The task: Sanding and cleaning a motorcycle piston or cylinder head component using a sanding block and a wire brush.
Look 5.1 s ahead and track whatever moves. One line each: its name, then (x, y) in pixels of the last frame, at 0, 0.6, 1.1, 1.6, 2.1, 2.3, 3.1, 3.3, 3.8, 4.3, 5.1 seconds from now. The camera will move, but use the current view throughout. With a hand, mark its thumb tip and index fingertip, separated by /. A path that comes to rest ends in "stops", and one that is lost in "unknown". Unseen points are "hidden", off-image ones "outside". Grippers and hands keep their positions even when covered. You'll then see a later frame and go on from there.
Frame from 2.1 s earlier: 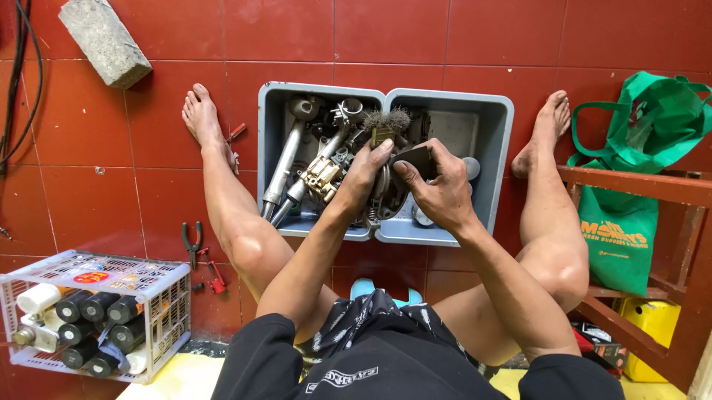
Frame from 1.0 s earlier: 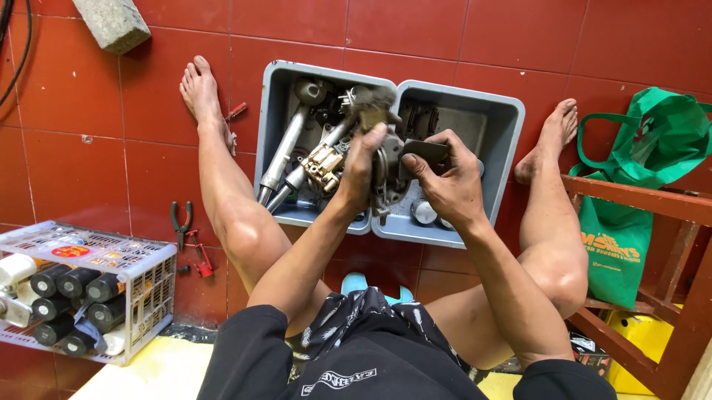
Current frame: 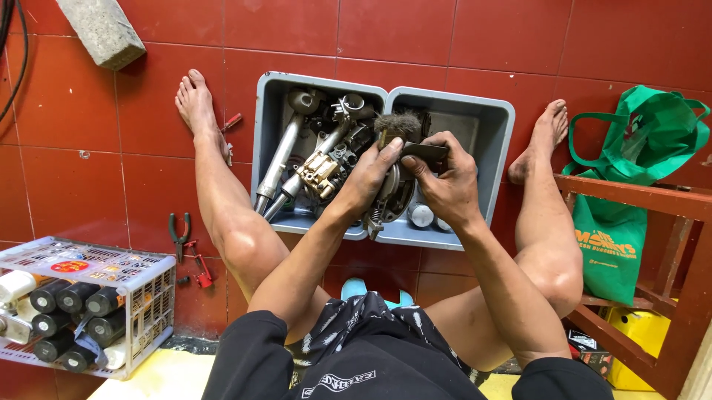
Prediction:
worn brush with brass ferrule: (390, 139) (391, 143) (343, 121) (377, 128) (394, 142) (387, 137) (368, 125) (379, 134) (372, 125) (385, 137) (363, 134)
dark gray sanding pad: (424, 154) (424, 158) (407, 170) (415, 174) (421, 163) (423, 161) (416, 165) stops
rounded gray metal engine part: (392, 191) (392, 195) (372, 171) (381, 183) (390, 194) (390, 191) (380, 180) (386, 188) (382, 179) (389, 192) (384, 182)
left hand: (406, 145)/(416, 145) (404, 149)/(414, 149) (354, 124)/(382, 121) (377, 134)/(403, 140) (399, 144)/(412, 140) (395, 138)/(412, 135) (372, 134)/(393, 133) (384, 143)/(400, 140) (380, 135)/(399, 137) (397, 146)/(412, 142) (370, 140)/(391, 136)
right hand: (406, 155)/(418, 152) (405, 157)/(419, 155) (391, 168)/(400, 168) (400, 168)/(409, 169) (403, 163)/(414, 162) (407, 159)/(416, 161) (398, 164)/(408, 163) (400, 161)/(410, 160) (405, 166)/(411, 165) (405, 161)/(414, 163) (401, 160)/(416, 162)

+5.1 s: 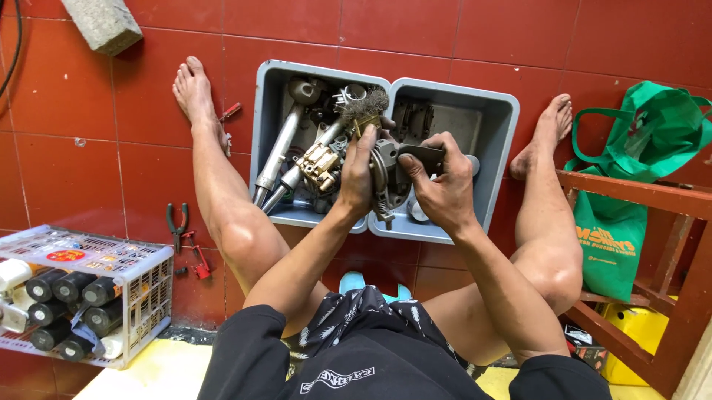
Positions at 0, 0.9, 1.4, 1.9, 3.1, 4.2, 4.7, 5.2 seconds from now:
worn brush with brass ferrule: (366, 124) (366, 123) (347, 113) (351, 115) (372, 130) (363, 128) (348, 116) (378, 132)
dark gray sanding pad: (421, 158) (438, 140) (436, 140) (445, 144) (430, 137) (420, 150) (415, 162) (434, 140)
rounded gray metal engine part: (386, 174) (389, 172) (387, 138) (387, 141) (403, 180) (398, 177) (387, 166) (404, 182)
left hand: (373, 130)/(394, 127) (372, 124)/(397, 129) (370, 106)/(381, 117) (368, 120)/(385, 125) (387, 133)/(394, 135) (383, 127)/(386, 124) (370, 121)/(371, 113) (404, 142)/(401, 131)
right hand: (405, 152)/(420, 155) (435, 131)/(437, 134) (432, 126)/(423, 131) (442, 129)/(438, 131) (420, 126)/(425, 134) (412, 142)/(414, 148) (398, 150)/(403, 150) (422, 129)/(423, 138)

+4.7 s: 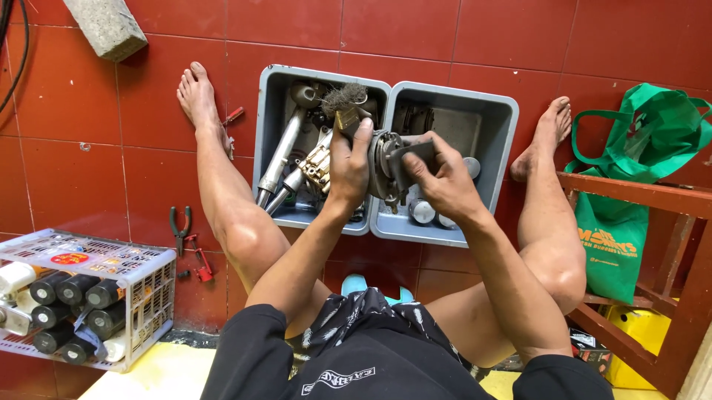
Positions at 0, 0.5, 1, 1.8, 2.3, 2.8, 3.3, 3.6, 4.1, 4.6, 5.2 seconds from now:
worn brush with brass ferrule: (347, 118) (376, 133) (383, 141) (360, 126) (363, 125) (348, 113) (348, 115) (366, 123) (358, 124) (369, 128) (373, 135)
dark gray sanding pad: (414, 162) (432, 140) (429, 135) (419, 157) (430, 132) (415, 138) (405, 163) (417, 136) (420, 135) (425, 135) (428, 131)
rounded gray metal engine part: (386, 167) (403, 182) (406, 186) (391, 170) (397, 168) (389, 141) (386, 143) (395, 165) (391, 167) (399, 170) (404, 175)
left hand: (368, 122)/(369, 115) (402, 143)/(399, 132) (403, 146)/(403, 142) (372, 128)/(379, 127) (382, 131)/(386, 127) (371, 113)/(376, 129) (366, 110)/(379, 115) (381, 121)/(388, 136) (380, 125)/(394, 132) (384, 128)/(395, 139) (397, 137)/(398, 148)
right hand: (397, 150)/(402, 151) (420, 130)/(421, 139) (418, 123)/(422, 130) (404, 143)/(400, 156) (418, 117)/(430, 111) (410, 128)/(409, 125) (394, 158)/(404, 154) (410, 129)/(421, 129) (409, 123)/(420, 137) (415, 128)/(428, 137) (419, 124)/(429, 133)

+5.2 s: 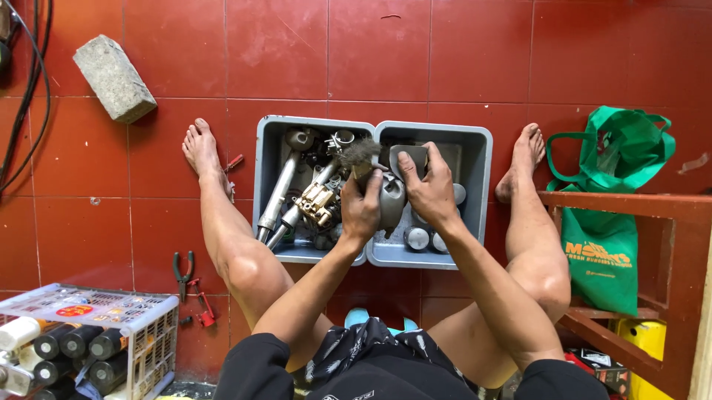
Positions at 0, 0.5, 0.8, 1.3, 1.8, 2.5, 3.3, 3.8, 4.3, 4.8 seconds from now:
worn brush with brass ferrule: (360, 168) (351, 161) (345, 158) (352, 160) (355, 163) (347, 159) (354, 164) (352, 158) stops
dark gray sanding pad: (408, 161) (402, 162) (398, 188) (399, 191) (401, 188) (414, 185) (403, 190) (399, 192) (400, 188) (418, 170)
rounded gray metal engine part: (390, 201) (383, 196) (375, 192) (378, 194) (379, 197) (378, 193) (378, 202) (380, 196) stops
left hand: (381, 167)/(383, 178) (369, 161)/(378, 166) (369, 158)/(377, 161) (377, 163)/(384, 163) (379, 167)/(387, 166) (368, 163)/(378, 162) (376, 171)/(386, 171) (377, 168)/(384, 166) stops
right hand: (400, 155)/(410, 163) (394, 160)/(404, 166) (390, 190)/(397, 185) (387, 188)/(401, 188) (384, 186)/(394, 184) (399, 186)/(395, 197) (391, 194)/(405, 192) (384, 193)/(402, 192) (384, 185)/(398, 186) (408, 164)/(407, 171)

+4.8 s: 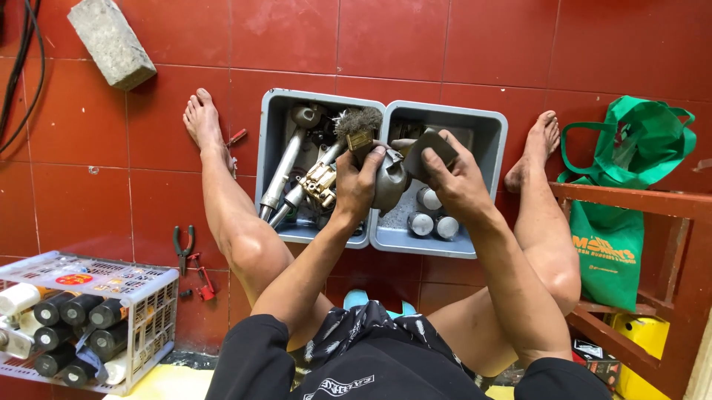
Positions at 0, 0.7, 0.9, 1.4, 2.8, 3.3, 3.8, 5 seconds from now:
worn brush with brass ferrule: (359, 139) (363, 144) (348, 134) (354, 137) (356, 138) (358, 134) (365, 134) (375, 139)
dark gray sanding pad: (429, 156) (428, 143) (426, 162) (425, 152) (432, 151) (390, 168) (395, 169) (405, 183)
rounded gray metal engine part: (388, 180) (392, 185) (381, 175) (386, 180) (388, 180) (381, 182) (379, 182) (379, 193)
left hand: (384, 149)/(393, 148) (388, 153)/(398, 151) (375, 145)/(385, 142) (387, 147)/(396, 146) (383, 148)/(394, 153) (380, 135)/(389, 152) (383, 144)/(386, 154) (391, 155)/(395, 162)
right hand: (419, 148)/(418, 156) (421, 138)/(428, 146) (407, 149)/(400, 161) (418, 145)/(422, 155) (423, 145)/(434, 126) (382, 193)/(378, 160) (395, 178)/(386, 164) (404, 195)/(389, 186)

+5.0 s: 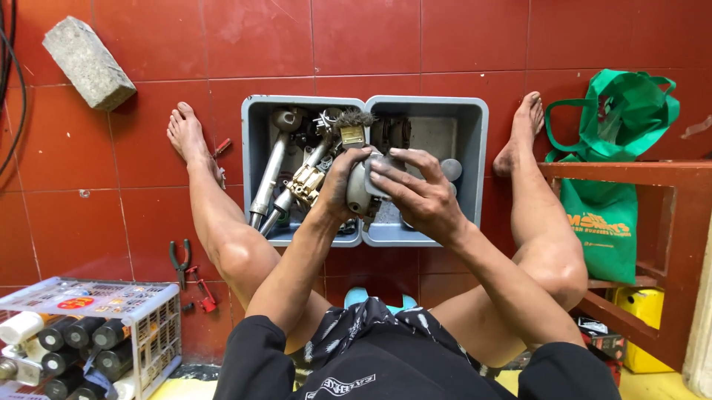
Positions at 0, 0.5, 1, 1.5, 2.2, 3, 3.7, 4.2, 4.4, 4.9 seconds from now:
worn brush with brass ferrule: (353, 134) (349, 134) (348, 130) (343, 129) (340, 129) (344, 131) (346, 129) (328, 126) (342, 132) (340, 126)
dark gray sanding pad: (384, 176) (382, 174) (391, 185) (373, 218) (357, 224) (377, 179) (401, 175) (349, 227) (384, 182) (371, 198)
rounded gray metal engine part: (362, 188) (359, 186) (360, 182) (360, 175) (360, 176) (363, 185) (362, 179) (352, 171) (361, 184) (363, 174)
left hand: (370, 149)/(374, 156) (367, 147)/(371, 153) (369, 146)/(374, 151) (365, 143)/(371, 146) (363, 142)/(371, 147) (362, 144)/(371, 151) (366, 146)/(377, 148) (349, 137)/(368, 141) (362, 144)/(370, 147) (362, 141)/(371, 143)
right hand: (384, 188)/(368, 180) (380, 180)/(365, 176) (388, 196)/(371, 187) (367, 225)/(352, 220) (356, 239)/(345, 228) (377, 192)/(363, 177) (388, 187)/(376, 172) (351, 240)/(334, 232) (383, 195)/(369, 177) (372, 208)/(358, 194)

